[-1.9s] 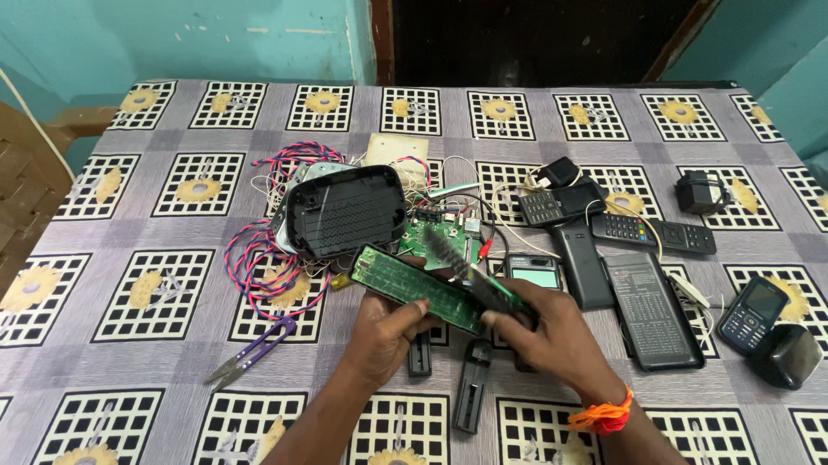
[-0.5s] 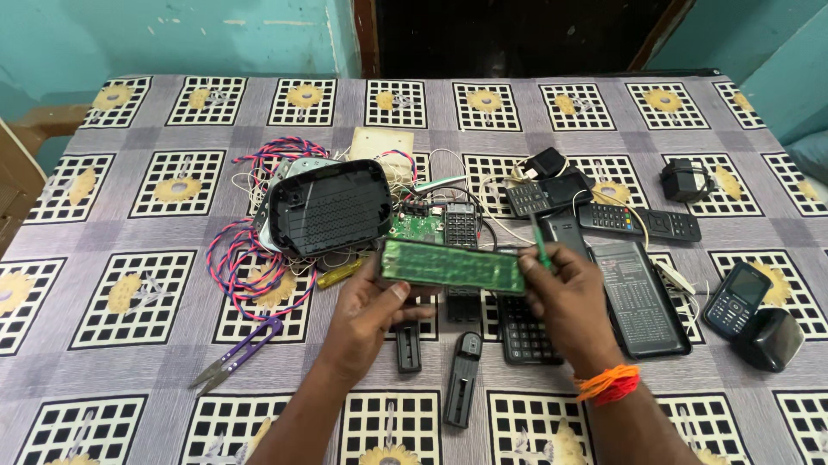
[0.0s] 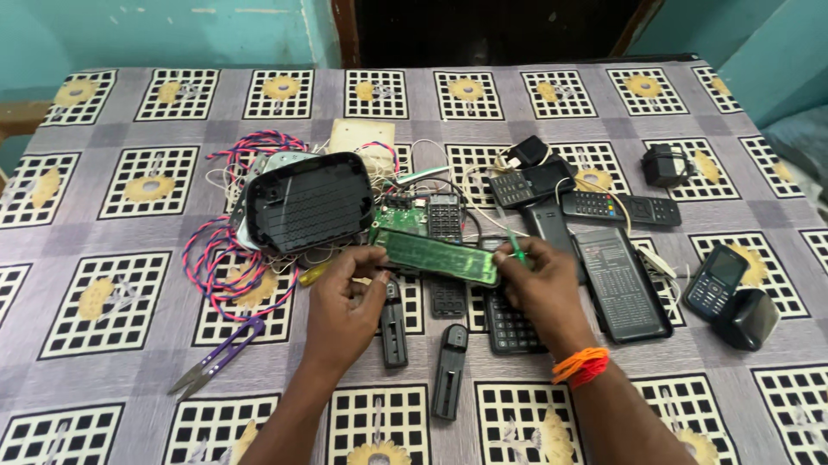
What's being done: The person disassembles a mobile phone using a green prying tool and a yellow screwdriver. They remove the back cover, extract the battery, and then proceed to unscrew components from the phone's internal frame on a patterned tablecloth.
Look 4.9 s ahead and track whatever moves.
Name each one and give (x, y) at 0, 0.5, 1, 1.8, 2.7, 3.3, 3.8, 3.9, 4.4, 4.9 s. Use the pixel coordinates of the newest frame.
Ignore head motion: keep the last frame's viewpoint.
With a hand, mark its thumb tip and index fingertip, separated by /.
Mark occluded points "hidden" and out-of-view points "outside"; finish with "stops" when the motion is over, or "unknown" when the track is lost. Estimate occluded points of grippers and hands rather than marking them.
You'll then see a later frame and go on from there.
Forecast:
green prying screwdriver: (515, 244) (569, 212) (648, 225) (645, 225) (589, 218) (448, 300) (489, 281) (484, 290) (560, 242) (508, 204)
remote shell with green circuit board: (437, 257) (420, 276) (420, 276) (420, 276) (420, 276) (420, 276) (433, 281) (438, 281) (429, 278) (429, 278)
black remote keypad: (445, 239) (445, 239) (445, 239) (445, 239) (445, 239) (445, 239) (467, 260) (470, 258) (451, 254) (451, 254)
scientific calculator: (514, 310) (514, 310) (514, 310) (514, 310) (514, 310) (514, 310) (512, 265) (514, 259) (514, 297) (514, 297)
left hand: (384, 275)/(381, 252) (413, 301)/(411, 272) (417, 300)/(419, 276) (403, 285)/(403, 266) (377, 278)/(375, 262) (399, 300)/(383, 286) (418, 319)/(412, 299) (421, 321)/(415, 297) (408, 304)/(405, 290) (404, 301)/(399, 294)
right hand: (496, 257)/(495, 254) (559, 229)/(550, 243) (631, 222)/(634, 220) (653, 237)/(651, 217) (595, 231)/(589, 207) (449, 313)/(441, 282) (487, 291)/(487, 271) (492, 292)/(486, 270) (556, 242)/(542, 223) (511, 216)/(503, 171)

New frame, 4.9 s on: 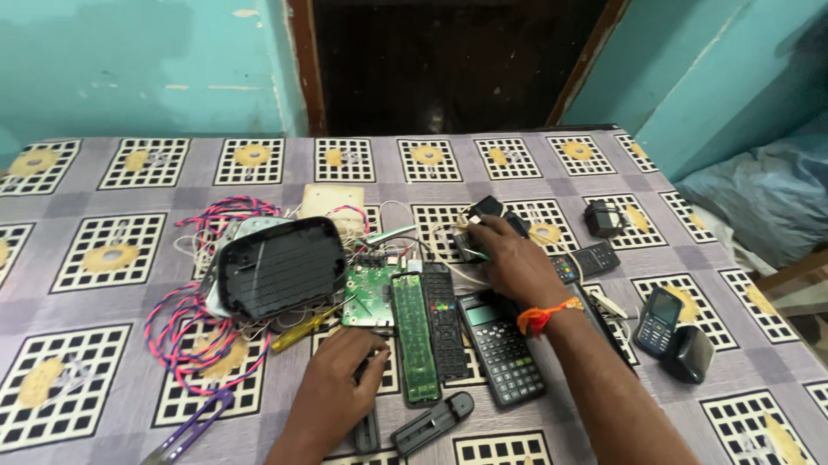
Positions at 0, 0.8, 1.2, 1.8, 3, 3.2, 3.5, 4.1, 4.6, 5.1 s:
green prying screwdriver: (476, 254) (500, 279) (526, 315) (494, 323) (476, 340) (458, 316) (453, 347) (433, 365) (423, 361) (423, 363)
black keypad phone: (492, 236) (490, 261) (470, 317) (431, 349) (360, 331) (367, 345) (357, 337) (350, 335) stops
left hand: (384, 357)/(378, 350) (380, 354)/(376, 348) (411, 383)/(397, 329) (381, 360)/(393, 337) (339, 329)/(336, 299) (348, 332)/(349, 304) (353, 336)/(332, 298) (357, 337)/(322, 298) (343, 332)/(316, 297) (344, 332)/(323, 298)
right hand: (480, 266)/(469, 225) (495, 280)/(495, 256) (484, 311)/(483, 296) (459, 338)/(447, 295) (475, 332)/(445, 314) (464, 336)/(449, 308) (456, 359)/(451, 339) (446, 373)/(448, 359) (452, 377)/(441, 363) (450, 378)/(436, 364)

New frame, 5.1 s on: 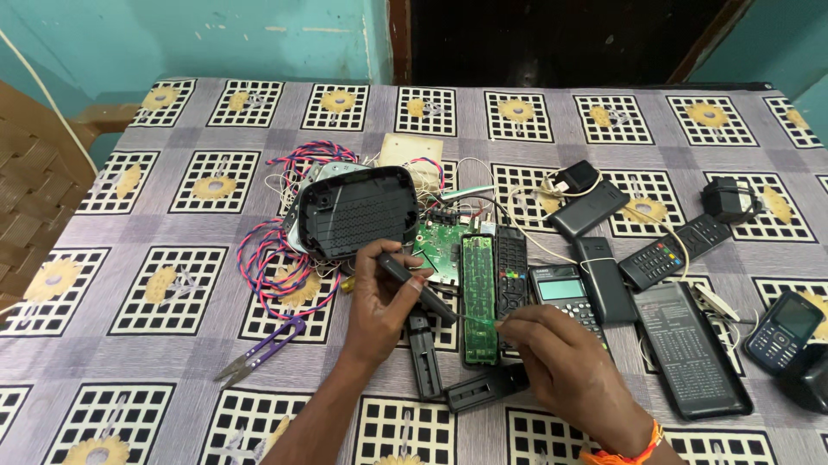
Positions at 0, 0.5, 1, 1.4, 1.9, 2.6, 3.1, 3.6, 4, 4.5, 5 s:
green prying screwdriver: (492, 323) (489, 320) (487, 323) (486, 305) (476, 314) (478, 319) (483, 316) (480, 314) (484, 317) stops
black keypad phone: (417, 288) (418, 288) (418, 286) (427, 288) (431, 291) (435, 294) (433, 294) (438, 298) (443, 297) (440, 292) (436, 293)
left hand: (415, 281)/(398, 246) (418, 284)/(401, 250) (418, 279)/(400, 245) (440, 304)/(412, 242) (453, 317)/(417, 242) (461, 320)/(431, 245) (457, 317)/(428, 246) (462, 322)/(432, 241) (465, 324)/(424, 234) (466, 322)/(434, 251) (464, 322)/(434, 254)
right hand: (518, 343)/(506, 327) (515, 343)/(502, 319) (506, 345)/(502, 321) (526, 327)/(513, 305) (515, 338)/(497, 316) (523, 352)/(501, 320) (519, 339)/(505, 315) (516, 340)/(506, 320) (529, 347)/(507, 321) (527, 345)/(511, 319) (509, 338)/(516, 321)

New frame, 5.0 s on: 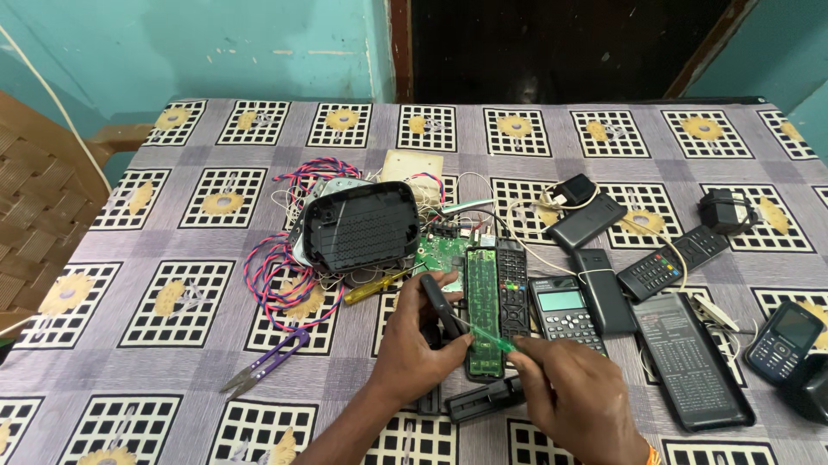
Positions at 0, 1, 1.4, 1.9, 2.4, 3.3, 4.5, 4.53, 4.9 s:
green prying screwdriver: (493, 340) (491, 336) (490, 334) (510, 323) (560, 314) (577, 317) (573, 301) (578, 300) (601, 288)
black keypad phone: (441, 310) (437, 307) (437, 307) (427, 301) (423, 294) (432, 299) (442, 302) (442, 300) (444, 288)
black phone back cover: hidden hidden hidden (498, 308) (481, 335) (481, 335) (507, 329) (509, 325) (525, 305)
left hand: (469, 340)/(439, 271) (464, 333)/(435, 270) (467, 336)/(437, 272) (455, 330)/(427, 262) (432, 311)/(419, 252) (436, 307)/(433, 277) (419, 290)/(431, 272) (418, 288)/(430, 272) (429, 291)/(433, 258)
right hand: (515, 356)/(521, 339) (525, 358)/(515, 345) (525, 353)/(515, 338) (529, 341)/(534, 330) (562, 319)/(575, 309) (575, 308)/(557, 309) (553, 309)/(551, 311) (558, 307)/(555, 308) (582, 293)/(576, 289)

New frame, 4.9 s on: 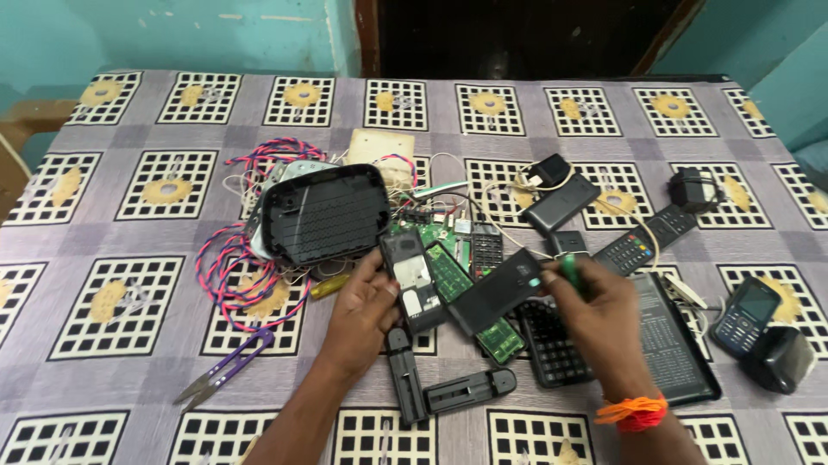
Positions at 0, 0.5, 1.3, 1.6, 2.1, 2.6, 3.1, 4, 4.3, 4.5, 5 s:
green prying screwdriver: (569, 271) (626, 254) (550, 211) (538, 201) (569, 194) (617, 258) (513, 331) (540, 303) (528, 336) (515, 324) (487, 343)
remote shell with green circuit board: (466, 294) (466, 294) (466, 294) (466, 294) (466, 294) (455, 281) (449, 288) stops
black keypad phone: (413, 278) (440, 315) (438, 320) (438, 320) (430, 305) (390, 281) (359, 300) stops
black phone back cover: (495, 292) (495, 329) (495, 329) (495, 329) (495, 328) (484, 294) (481, 304) (468, 338) stops
dark grey mobile phone: (561, 203) (561, 203) (561, 200) (556, 196) (564, 198) (574, 233) (450, 313) (446, 338) (416, 317) (391, 287) (386, 284)
black battery holder: (470, 389) (470, 389) (470, 389) (470, 389) (469, 385) (475, 343) (470, 349) (456, 365) stops
black battery holder: (405, 376) (405, 376) (405, 376) (405, 376) (385, 356) (377, 352) (398, 413) stops
left hand: (397, 281)/(400, 246) (418, 304)/(420, 275) (409, 291)/(414, 283) (410, 300)/(416, 290) (466, 444)/(492, 391) (463, 353)/(467, 319) (454, 340)/(424, 271) (450, 344)/(437, 285) (415, 315)/(394, 255) (394, 293)/(368, 240) (387, 290)/(361, 253)
right hand: (551, 278)/(545, 273) (605, 256)/(601, 244) (535, 213)/(572, 211) (516, 205)/(573, 185) (551, 206)/(581, 196) (591, 267)/(581, 212) (480, 378)/(461, 282) (532, 309)/(517, 321) (526, 342)/(517, 329) (515, 332)/(511, 321) (483, 352)/(488, 344)

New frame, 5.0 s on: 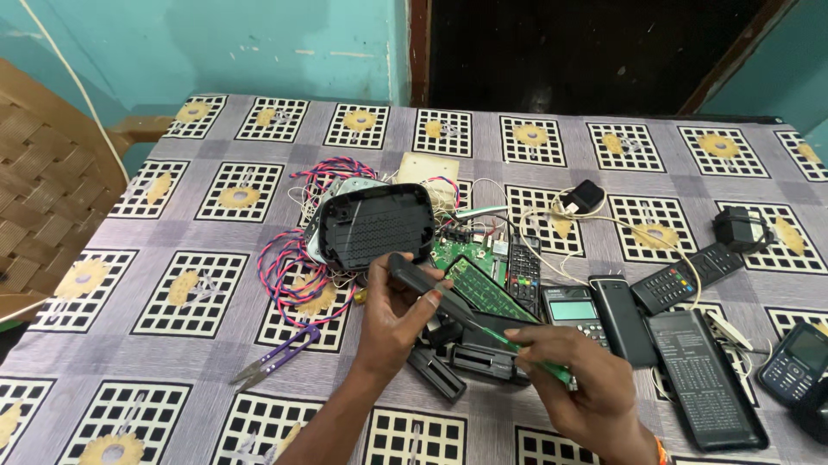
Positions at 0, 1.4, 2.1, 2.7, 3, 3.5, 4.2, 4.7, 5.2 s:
green prying screwdriver: (528, 351) (512, 336) (509, 336) (495, 338) (500, 338) (513, 346) (512, 344) (510, 342) (516, 350)
dark grey mobile phone: (432, 289) (430, 290) (460, 316) stops
left hand: (432, 295)/(410, 259) (433, 294)/(405, 248) (470, 332)/(451, 268) (477, 341)/(450, 267) (476, 335)/(446, 264) (478, 339)/(431, 258) (479, 341)/(436, 260) (480, 343)/(438, 262) (483, 343)/(447, 270)
right hand: (523, 361)/(529, 352) (518, 349)/(527, 335) (531, 351)/(534, 338) (524, 363)/(522, 343) (517, 356)/(523, 336) (534, 350)/(533, 348) stops

